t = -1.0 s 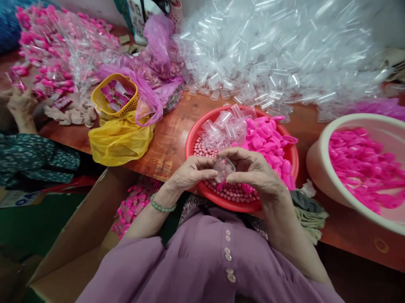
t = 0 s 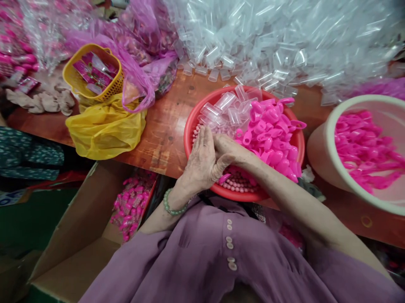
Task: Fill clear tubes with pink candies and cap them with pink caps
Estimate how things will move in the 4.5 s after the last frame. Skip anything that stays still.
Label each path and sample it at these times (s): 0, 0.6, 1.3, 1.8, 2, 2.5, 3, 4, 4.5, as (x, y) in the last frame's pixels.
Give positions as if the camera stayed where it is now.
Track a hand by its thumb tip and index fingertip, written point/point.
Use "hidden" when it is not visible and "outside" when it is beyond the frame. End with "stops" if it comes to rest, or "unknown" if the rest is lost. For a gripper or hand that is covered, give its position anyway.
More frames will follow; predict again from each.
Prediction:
clear plastic candy tube: hidden (217, 141) (216, 139) (211, 141) (208, 142) (204, 141) (204, 139) (207, 145) (203, 145)
left hand: (235, 157)/(213, 124) (222, 148)/(224, 129) (215, 149)/(214, 119) (214, 153)/(209, 122) (211, 152)/(209, 125) (208, 152)/(209, 126) (209, 149)/(210, 126) (216, 150)/(214, 128) (219, 149)/(215, 143)
right hand: (202, 151)/(205, 149) (212, 151)/(207, 143) (208, 151)/(217, 143) (208, 152)/(209, 134) (205, 154)/(201, 134) (202, 152)/(203, 139) (202, 147)/(214, 135) (226, 173)/(222, 176) (232, 145)/(228, 153)

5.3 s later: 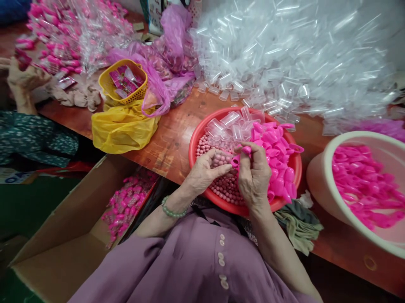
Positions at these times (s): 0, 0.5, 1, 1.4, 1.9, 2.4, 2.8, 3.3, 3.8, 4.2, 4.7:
clear plastic candy tube: (221, 161) (221, 159) (222, 159) (222, 160) (221, 160) (223, 163) (223, 162) (225, 168) (157, 171) hidden hidden
pink plastic cap: (246, 151) (233, 158) (229, 143) (225, 147) (224, 150) (225, 153) (223, 150) (224, 157) (168, 165) hidden hidden
left hand: (236, 165)/(228, 158) (223, 157)/(229, 155) (224, 165)/(232, 153) (226, 162)/(230, 160) (230, 159)/(235, 160) (231, 161)/(232, 166) (227, 153)/(232, 160) (224, 144)/(230, 163) (138, 161)/(148, 148) (124, 186)/(121, 188) (186, 146)/(188, 139)
right hand: (243, 151)/(240, 144) (237, 164)/(228, 153) (231, 143)/(230, 139) (226, 148)/(225, 143) (217, 171)/(222, 147) (219, 169)/(222, 146) (217, 169)/(221, 141) (217, 174)/(220, 148) (226, 168)/(238, 138) (227, 146)/(225, 145) (217, 137)/(217, 137)

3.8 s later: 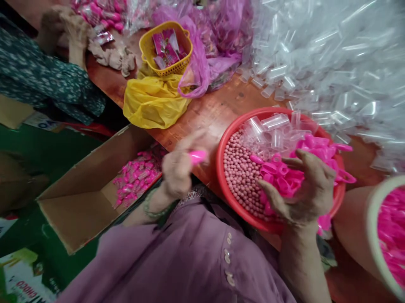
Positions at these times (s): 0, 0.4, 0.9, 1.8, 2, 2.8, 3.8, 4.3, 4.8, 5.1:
clear plastic candy tube: hidden hidden hidden hidden hidden (242, 161) (254, 160) (251, 157) (258, 159) (259, 157)
left hand: (171, 145)/(181, 132) (141, 161)/(137, 161) (220, 141)/(223, 133) (238, 160)/(244, 148) (244, 166)/(241, 148) (242, 173)/(246, 145) (252, 168)/(263, 154) (259, 164)/(262, 158) (267, 169)/(270, 161) (273, 166)/(267, 162)
right hand: (260, 177)/(301, 152) (265, 152)/(262, 150) (254, 138)/(252, 138) unknown

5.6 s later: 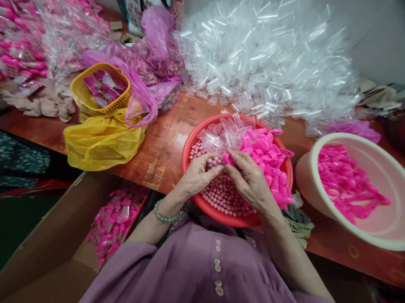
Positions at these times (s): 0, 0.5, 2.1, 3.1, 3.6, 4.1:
clear plastic candy tube: (216, 162) (210, 162) (216, 164) (215, 167) (214, 168) (210, 176)
pink plastic cap: (228, 158) (219, 159) (231, 156) (215, 160) (215, 161) (209, 163)
right hand: (226, 166)/(222, 149) (221, 172)/(218, 153) (229, 154)/(232, 149) (214, 167)/(221, 153) (207, 178)/(214, 154) (201, 175)/(201, 153)

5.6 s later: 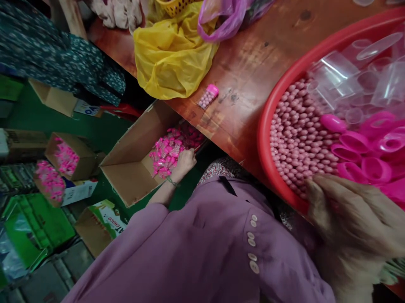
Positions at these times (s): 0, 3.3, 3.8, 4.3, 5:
long open cardboard box: (151, 153) (137, 162) (133, 151) (171, 160) (171, 160)
right hand: (303, 180)/(311, 183) (215, 163)/(214, 168) (212, 166)/(211, 165) (312, 254)/(301, 252) (396, 176)/(369, 172)

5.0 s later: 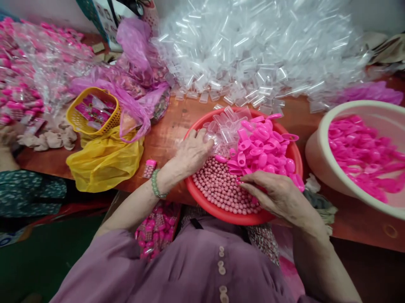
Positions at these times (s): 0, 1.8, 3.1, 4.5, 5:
left hand: (205, 148)/(209, 144) (205, 171)/(212, 170) (221, 167)/(219, 165) (223, 163)/(220, 159) (230, 167)/(219, 161)
right hand: (243, 184)/(240, 184) (209, 175)/(208, 173) (225, 172)/(229, 171) (228, 184)/(227, 186) (222, 172)/(215, 164)

